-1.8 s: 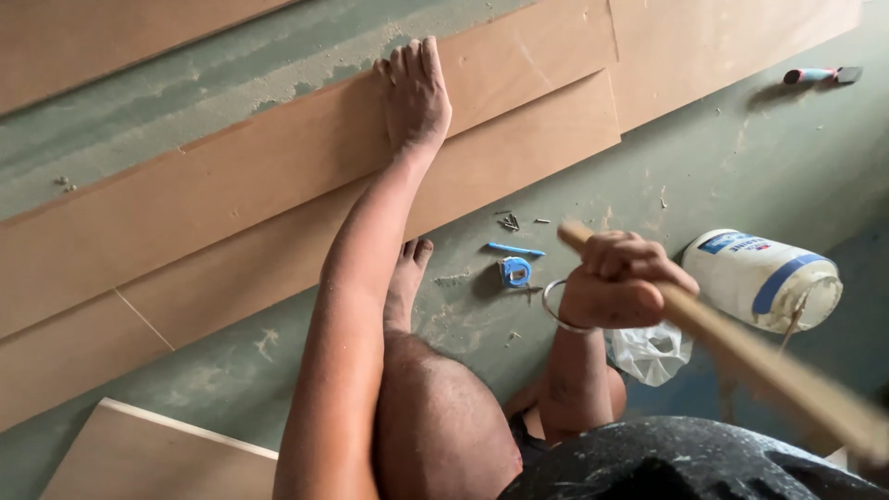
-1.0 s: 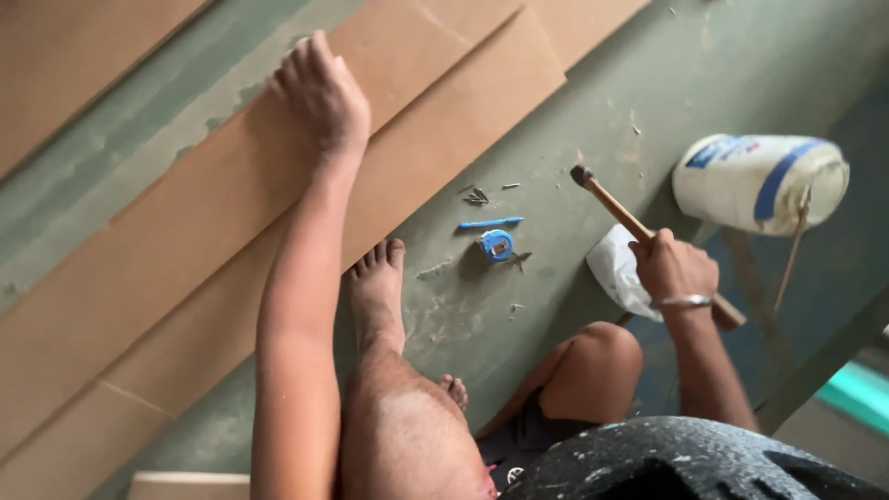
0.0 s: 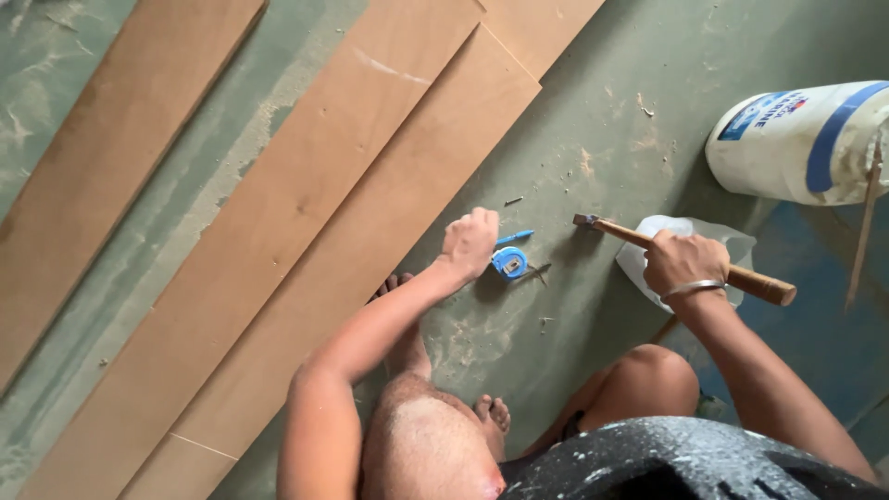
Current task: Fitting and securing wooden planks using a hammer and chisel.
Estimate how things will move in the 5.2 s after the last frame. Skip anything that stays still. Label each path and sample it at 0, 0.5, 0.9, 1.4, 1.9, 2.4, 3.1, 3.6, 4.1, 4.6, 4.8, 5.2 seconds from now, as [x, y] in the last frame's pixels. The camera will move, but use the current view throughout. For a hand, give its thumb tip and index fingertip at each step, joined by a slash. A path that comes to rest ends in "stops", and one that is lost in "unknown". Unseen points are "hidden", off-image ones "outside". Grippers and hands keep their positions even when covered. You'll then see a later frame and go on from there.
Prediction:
wooden-handled hammer: [674, 254] [648, 276] [639, 278] [532, 117] [491, 93] [503, 99] [523, 85] [517, 95] [503, 103] [641, 191] [608, 62] [586, 104]
left hand: [483, 226]/[484, 222] [440, 30]/[442, 25] [453, 20]/[453, 17] [447, 22]/[448, 19] [441, 20]/[442, 15] [394, 32]/[379, 0] [393, 28]/outside [402, 21]/outside [402, 15]/outside [400, 12]/outside [406, 8]/outside [407, 8]/outside
right hand: [652, 251]/[666, 257] [643, 269]/[650, 277] [623, 277]/[643, 285] [526, 157]/[534, 164] [492, 132]/[502, 147] [507, 135]/[519, 133] [518, 137]/[528, 146] [512, 137]/[521, 144] [516, 147]/[519, 146] [541, 158]/[540, 150] [565, 129]/[561, 138] [564, 151]/[574, 139]

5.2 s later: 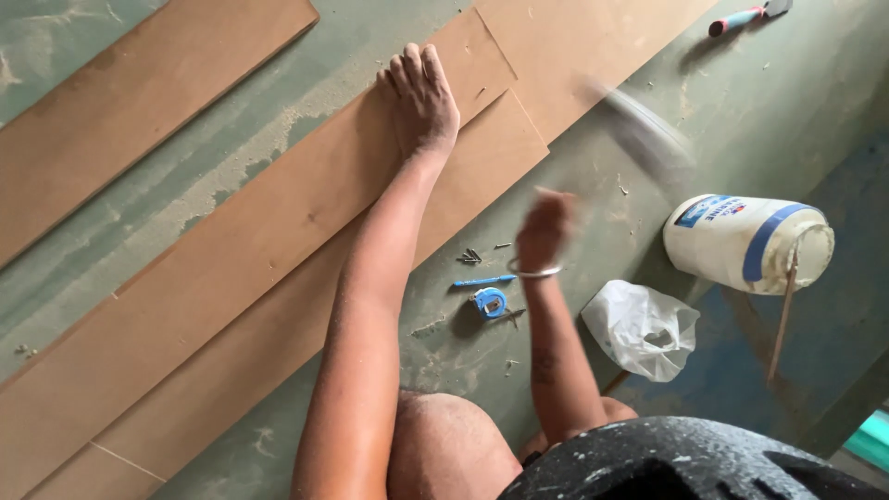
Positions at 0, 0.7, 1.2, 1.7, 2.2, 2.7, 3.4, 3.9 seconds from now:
wooden-handled hammer: [590, 174] [549, 145] [524, 166] [634, 300] [645, 337] [658, 328] [681, 313] [710, 321]
left hand: [431, 81]/[423, 45] [432, 78]/[424, 45] [434, 78]/[427, 41] [435, 74]/[427, 43] [444, 70]/[444, 30] [393, 128]/[378, 97] [258, 295]/[232, 281] [275, 292]/[252, 278]
right hand: [571, 213]/[579, 203] [547, 185]/[549, 189] [525, 191]/[535, 197] [618, 304]/[640, 310] [631, 331]/[645, 334] [652, 321]/[654, 324] [648, 300]/[665, 310] [669, 307]/[693, 317]

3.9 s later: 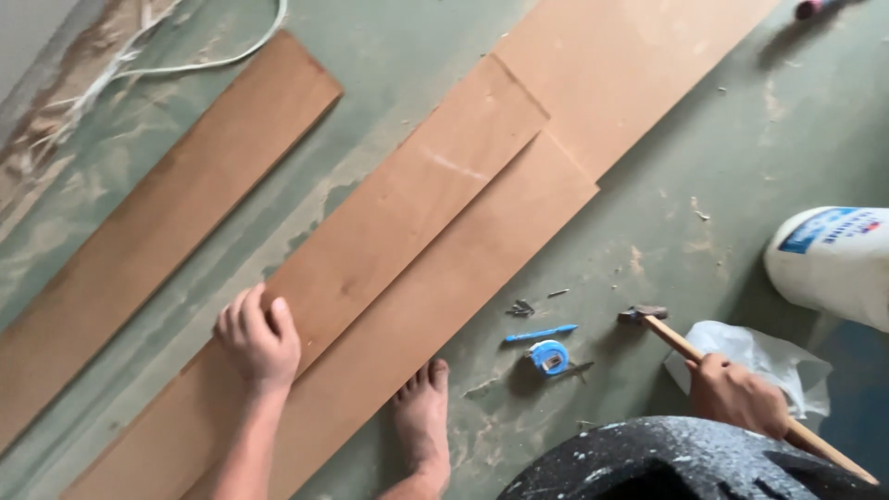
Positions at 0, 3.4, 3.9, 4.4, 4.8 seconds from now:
wooden-handled hammer: [736, 389] hidden hidden hidden [590, 437]
left hand: [278, 300]/[261, 286] outside outside outside [356, 443]/[359, 420]

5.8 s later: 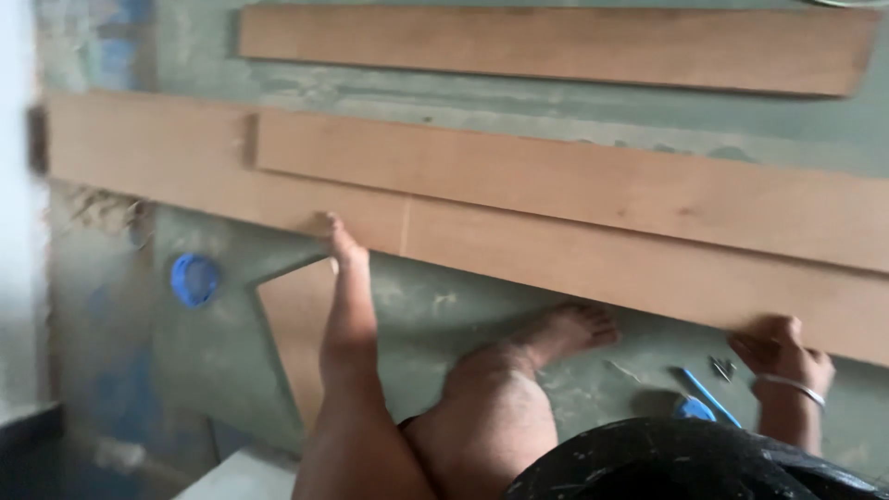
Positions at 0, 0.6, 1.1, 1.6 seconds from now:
left hand: [345, 208]/[341, 212] [333, 222]/[327, 229] stops
right hand: [791, 314]/[775, 322] [804, 350]/[769, 351] [795, 352]/[765, 356] [789, 346]/[752, 357]

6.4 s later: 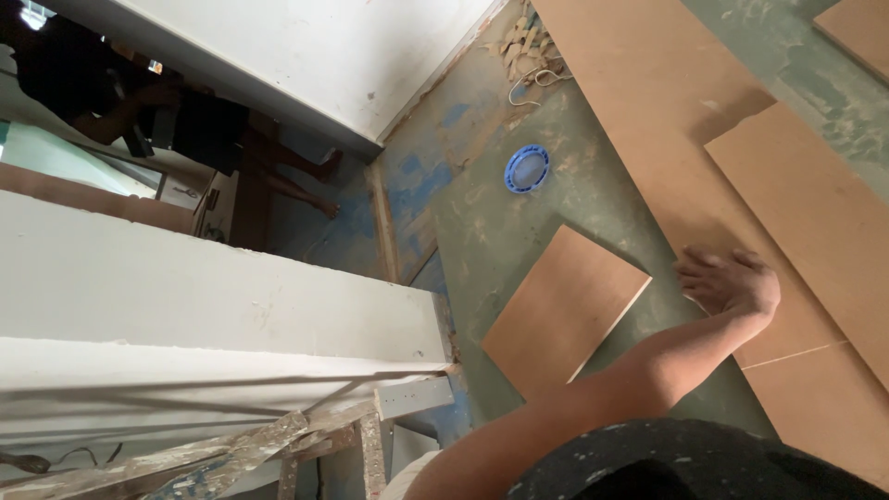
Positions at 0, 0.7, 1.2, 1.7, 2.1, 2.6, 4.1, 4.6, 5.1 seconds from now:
narrow dark-edged wooden plank: [861, 31] [861, 31] [861, 31] [861, 31] [861, 31] outside outside outside outside
left hand: [737, 253]/[680, 250] [736, 249]/[681, 247] [697, 213]/[648, 217] [698, 170]/[649, 173] outside outside outside outside outside

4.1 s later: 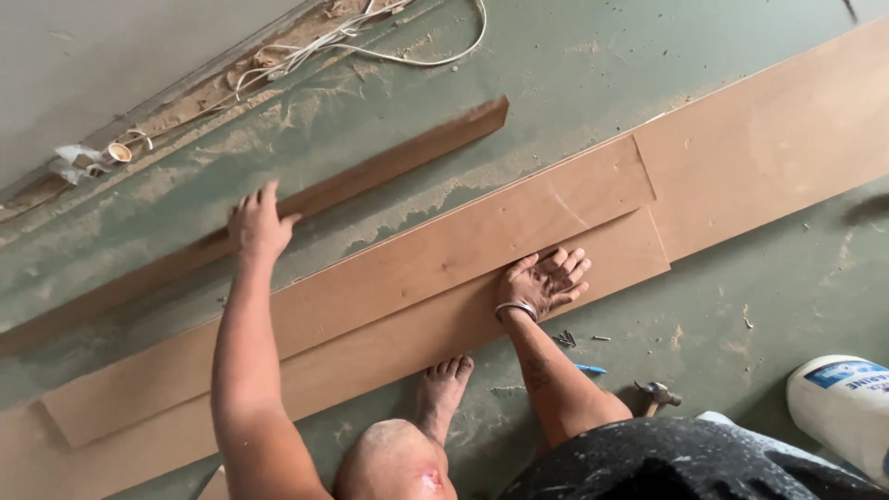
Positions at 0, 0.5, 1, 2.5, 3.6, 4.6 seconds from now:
narrow dark-edged wooden plank: [250, 229] [270, 187] [273, 197] [304, 223] [356, 291] [336, 304]
left hand: [301, 218]/[275, 182] [273, 195]/[259, 186] [287, 202]/[278, 177] [295, 232]/[287, 225] [349, 318]/[350, 304] [315, 286]/[300, 268]
right hand: [532, 256]/[565, 249] [531, 248]/[565, 241] [533, 252]/[567, 247] [562, 294]/[598, 296] [547, 281]/[574, 276] [482, 260]/[483, 213]

